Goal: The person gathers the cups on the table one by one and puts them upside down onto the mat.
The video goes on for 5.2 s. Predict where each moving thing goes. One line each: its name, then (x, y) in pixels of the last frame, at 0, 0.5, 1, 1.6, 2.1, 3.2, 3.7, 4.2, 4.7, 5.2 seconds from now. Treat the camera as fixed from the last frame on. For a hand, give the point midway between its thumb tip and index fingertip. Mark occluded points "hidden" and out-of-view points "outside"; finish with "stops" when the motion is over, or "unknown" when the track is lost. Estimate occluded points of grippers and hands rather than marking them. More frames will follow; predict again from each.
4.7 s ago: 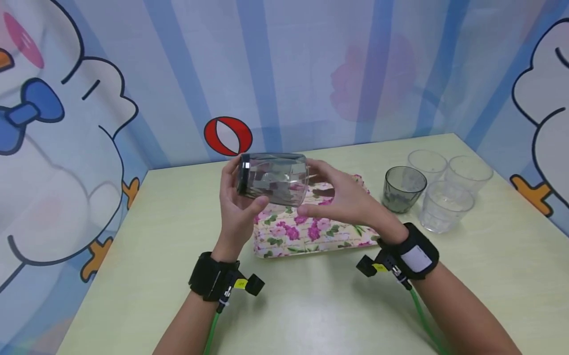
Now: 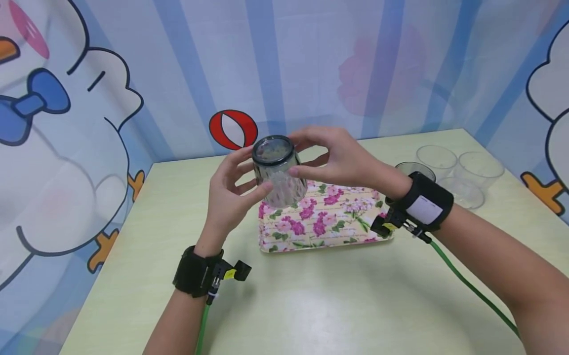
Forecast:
smoky gray glass cup: (279, 172) (283, 186) (280, 200) (283, 210) (280, 212) (281, 220) stops
left hand: (264, 167) (269, 179) (270, 193) (272, 202) (271, 205) unknown
right hand: (287, 161) (290, 176) (289, 191) (290, 200) (288, 203) (287, 212) (286, 213) (286, 213) (286, 214) (291, 208)

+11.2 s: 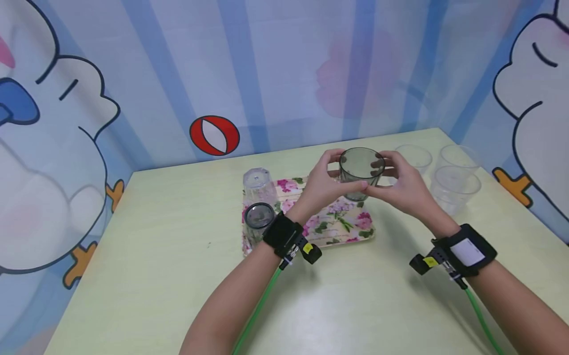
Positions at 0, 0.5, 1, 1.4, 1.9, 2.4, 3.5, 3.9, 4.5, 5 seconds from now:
smoky gray glass cup: (360, 174) (342, 171) (326, 169) (316, 170) (311, 170) (313, 167) (307, 161) (308, 157) (304, 155) (304, 153)
left hand: (349, 166) (332, 164) (316, 162) (307, 162) (302, 163) (301, 162) (302, 171) (301, 168) (295, 163) (292, 160)
right hand: (362, 171) (345, 168) (328, 166) (319, 166) (314, 167) (318, 164) (311, 158) (312, 156) (315, 155) (319, 157)

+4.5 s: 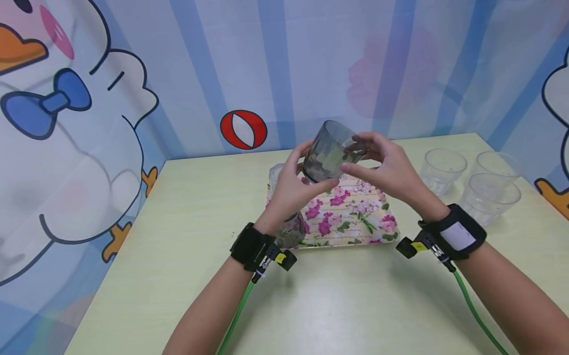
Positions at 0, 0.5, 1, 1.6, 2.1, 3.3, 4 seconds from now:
right hand: (343, 153) (346, 155) (345, 160) (344, 159) (340, 161) (342, 167) (346, 155)

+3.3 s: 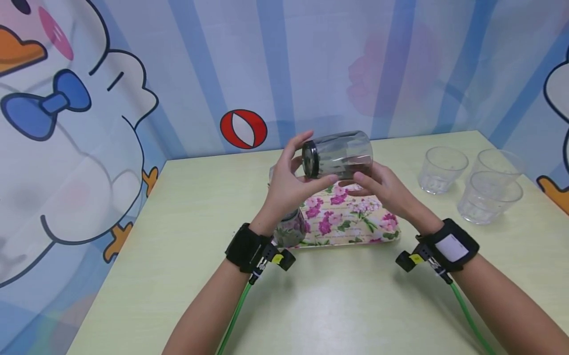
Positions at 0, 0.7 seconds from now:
right hand: (342, 166) (346, 154)

